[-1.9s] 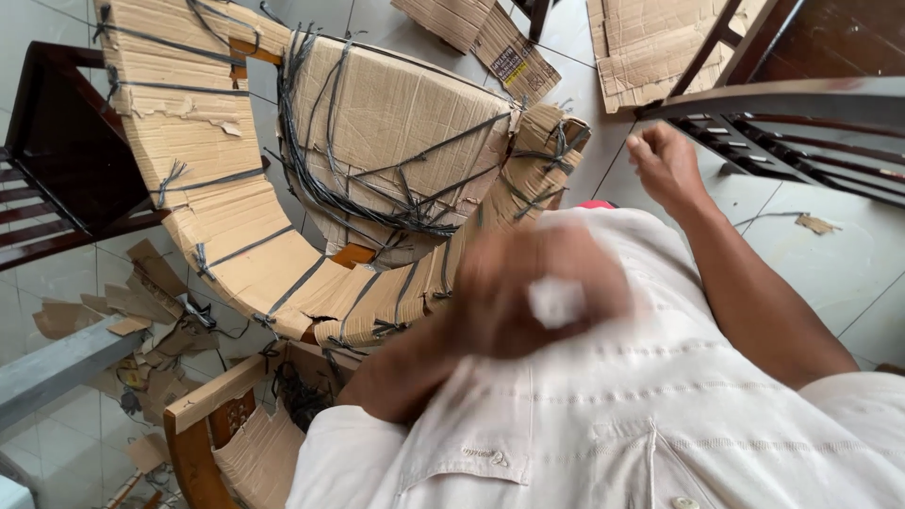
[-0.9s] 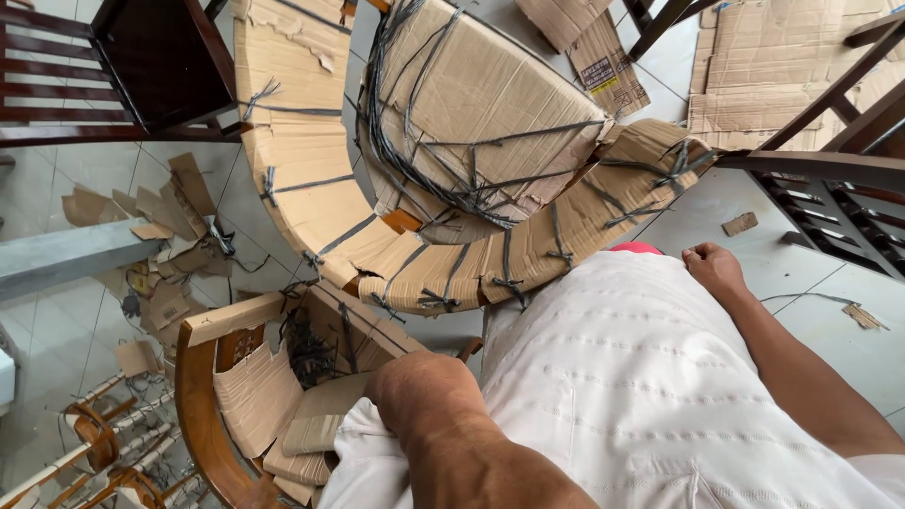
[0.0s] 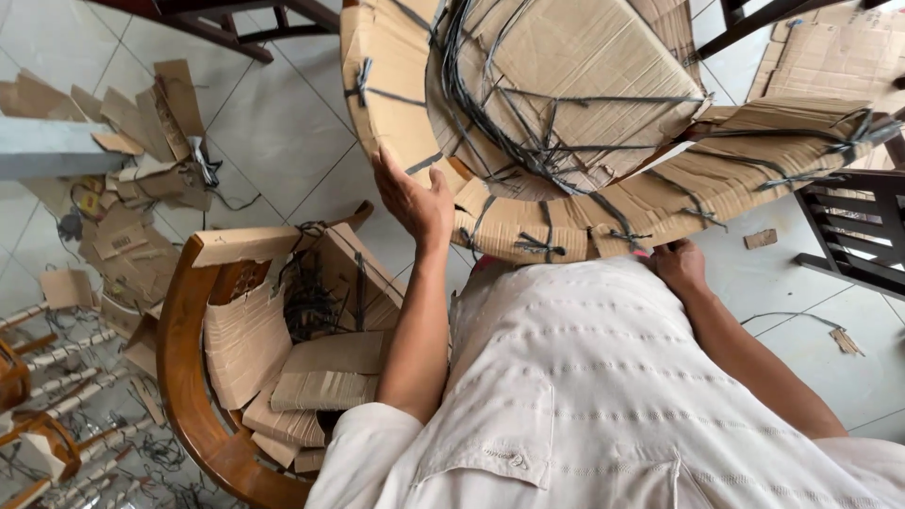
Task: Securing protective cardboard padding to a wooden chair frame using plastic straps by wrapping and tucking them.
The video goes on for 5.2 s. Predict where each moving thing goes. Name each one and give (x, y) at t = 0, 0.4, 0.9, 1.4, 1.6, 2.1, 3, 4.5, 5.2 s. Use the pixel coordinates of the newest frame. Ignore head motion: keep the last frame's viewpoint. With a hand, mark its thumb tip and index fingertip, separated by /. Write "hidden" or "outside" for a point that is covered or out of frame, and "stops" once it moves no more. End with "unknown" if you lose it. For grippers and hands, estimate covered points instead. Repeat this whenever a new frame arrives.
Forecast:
left hand: (433, 173)/(380, 150) (417, 198)/(375, 180) (434, 209)/(407, 202) (438, 203)/(425, 197) (432, 228)/(430, 217) (365, 233)/(367, 237) (342, 101)/(358, 107) outside outside
right hand: (646, 250)/(657, 251) (651, 230)/(659, 239) (658, 246)/(657, 247) (637, 257)/(638, 268) (578, 234)/(580, 261) (530, 260)/(539, 269) (505, 274)/(506, 280) (443, 55)/(455, 36) (461, 3)/(467, 2)

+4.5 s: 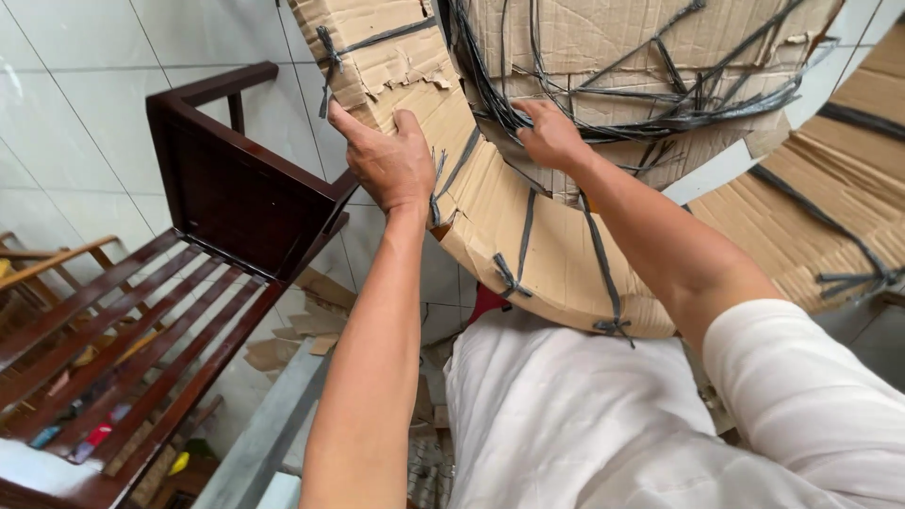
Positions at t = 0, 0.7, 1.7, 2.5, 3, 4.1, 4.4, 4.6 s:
dark grey plastic strap: hidden hidden (474, 257) (514, 276) (567, 270) (455, 193) (402, 133) (411, 150)
left hand: (399, 118)/(334, 98) (395, 112)/(337, 97) (408, 291)/(415, 240) (413, 299)/(418, 292) (355, 234)/(356, 231) (264, 70)/(280, 68) (368, 120)/(417, 137) (410, 135)/(422, 137)
right hand: (520, 132)/(511, 102) (510, 88)/(506, 72) (489, 325)/(471, 271) (515, 353)/(521, 304) (549, 363)/(560, 313) (430, 249)/(459, 188) (363, 190)/(405, 140) (366, 191)/(420, 154)

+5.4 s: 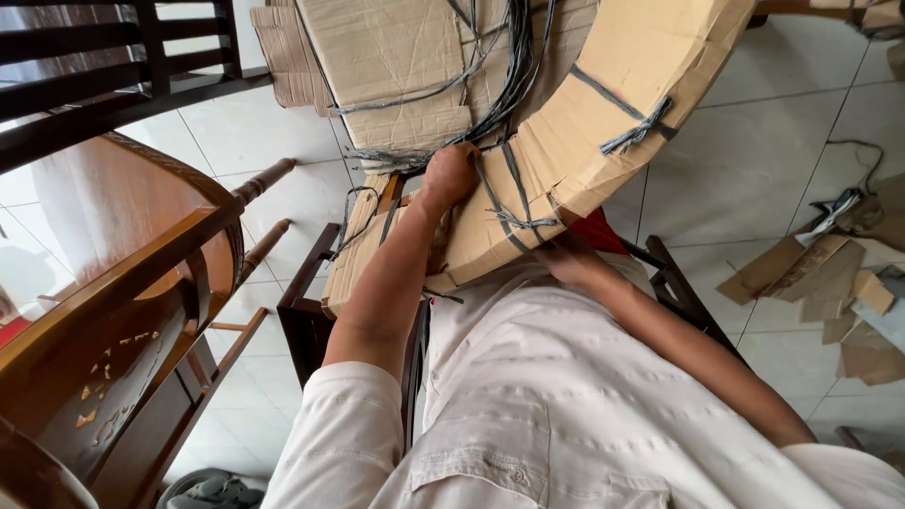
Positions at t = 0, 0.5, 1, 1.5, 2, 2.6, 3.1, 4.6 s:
dark grey plastic strap: (493, 202) (495, 204) (490, 209) (502, 219) (510, 244) (500, 280) (500, 285) (503, 254)
left hand: (476, 161)/(479, 158) (488, 149)/(493, 155) (488, 149)/(492, 154) (496, 208)/(500, 202) (488, 236)/(487, 228) (495, 275)/(477, 287) (445, 232)/(454, 239) (500, 237)/(502, 231)
right hand: (520, 234)/(520, 235) (502, 204)/(508, 202) (483, 222)/(486, 198) (505, 241)/(514, 240) (524, 246)/(528, 255) (515, 287)/(518, 291) (523, 293)/(530, 302) (511, 268)/(509, 260)

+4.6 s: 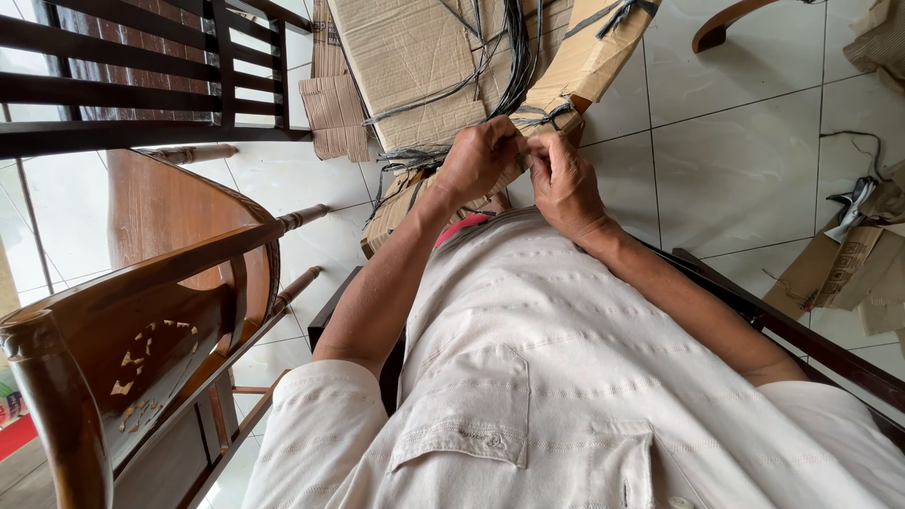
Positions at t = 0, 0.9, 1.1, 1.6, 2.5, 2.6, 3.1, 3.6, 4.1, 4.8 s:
left hand: (518, 145)/(519, 142) (497, 133)/(505, 116) (507, 181)/(508, 163) (513, 164)/(505, 165) (520, 156)/(521, 160) (521, 160)/(522, 159) (524, 168)/(529, 161) (520, 155)/(520, 151) (519, 155)/(519, 151) (503, 148)/(495, 128)
right hand: (531, 155)/(527, 141) (519, 162)/(522, 167) (518, 159)/(517, 166) (521, 152)/(524, 159) (542, 167)/(545, 181) (542, 165)/(545, 177) (544, 144)/(536, 140) (537, 154)/(532, 157) (527, 143)/(520, 144) (539, 177)/(520, 170)

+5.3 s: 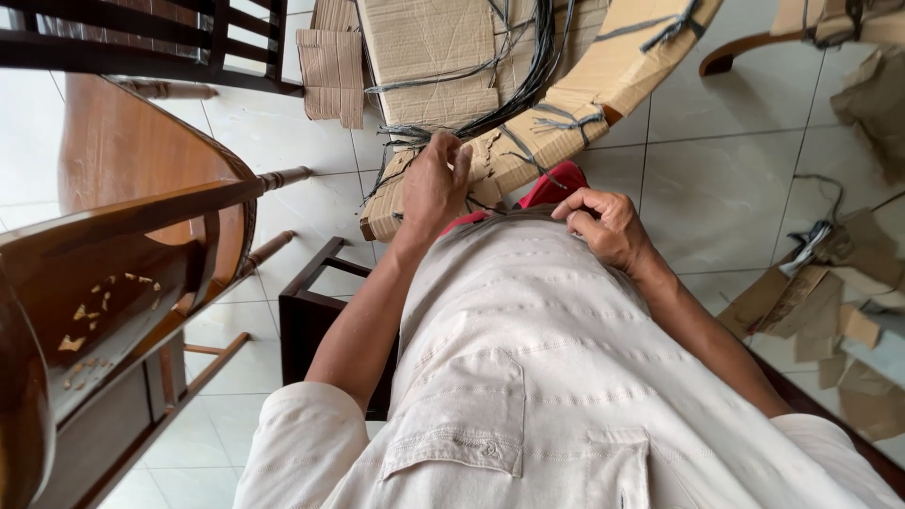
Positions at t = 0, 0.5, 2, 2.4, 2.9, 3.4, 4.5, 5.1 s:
dark grey plastic strap: hidden hidden outside (528, 72) outside (628, 35) (536, 79) (606, 75)
left hand: (472, 151)/(460, 151) (468, 138)/(454, 139) (459, 153)/(448, 156) (477, 57)/(529, 52) (592, 68)/(613, 42) (614, 102)/(627, 76) (381, 41)/(374, 84) (453, 4)/(441, 47)
right hand: (571, 215)/(558, 216) (547, 17)/(540, 25) outside (645, 130)/(587, 129) (684, 23)/(648, 20) outside (667, 89)/(676, 91) (786, 116)/(779, 130)

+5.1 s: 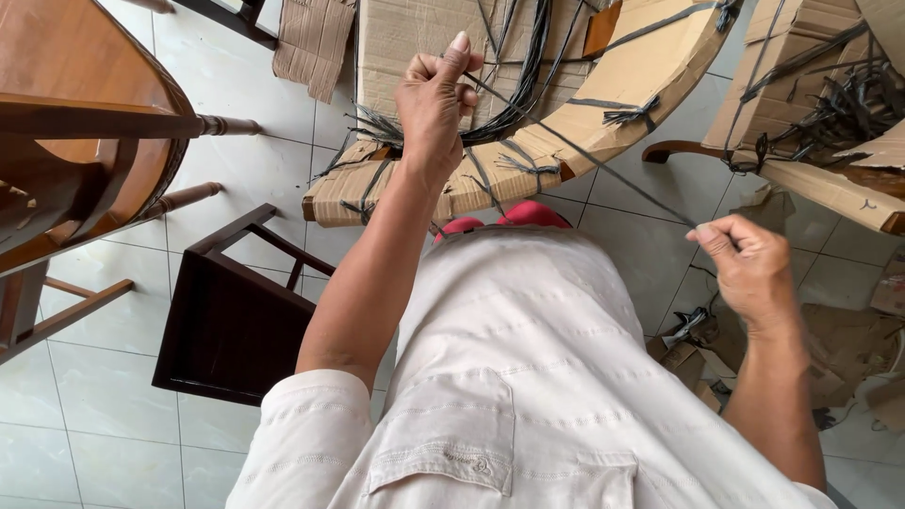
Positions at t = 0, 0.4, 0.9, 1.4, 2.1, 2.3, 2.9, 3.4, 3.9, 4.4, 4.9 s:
dark grey plastic strap: (577, 150) (583, 115) (585, 154) (574, 179) (548, 195) (517, 204) (481, 206) (520, 191) (611, 166) (590, 140) (617, 150)
left hand: (465, 42)/(444, 74) (483, 7)/(455, 27) (568, 105)/(547, 109) (566, 134)/(540, 140) (598, 95)/(551, 131) (555, 124)/(523, 137) (523, 154)/(515, 121) (555, 99)/(550, 104) (617, 170)/(624, 164) (602, 85)/(599, 95) (613, 114)/(611, 119)
right hand: (701, 229)/(694, 238) (685, 199)/(675, 212) (643, 169)/(640, 184) (631, 185)/(623, 200) (596, 196)/(577, 215) (584, 182)/(578, 183) (528, 181)/(523, 183) (557, 180)/(553, 201) (587, 168)/(580, 182) (614, 194)/(602, 204) (639, 184)/(640, 209)

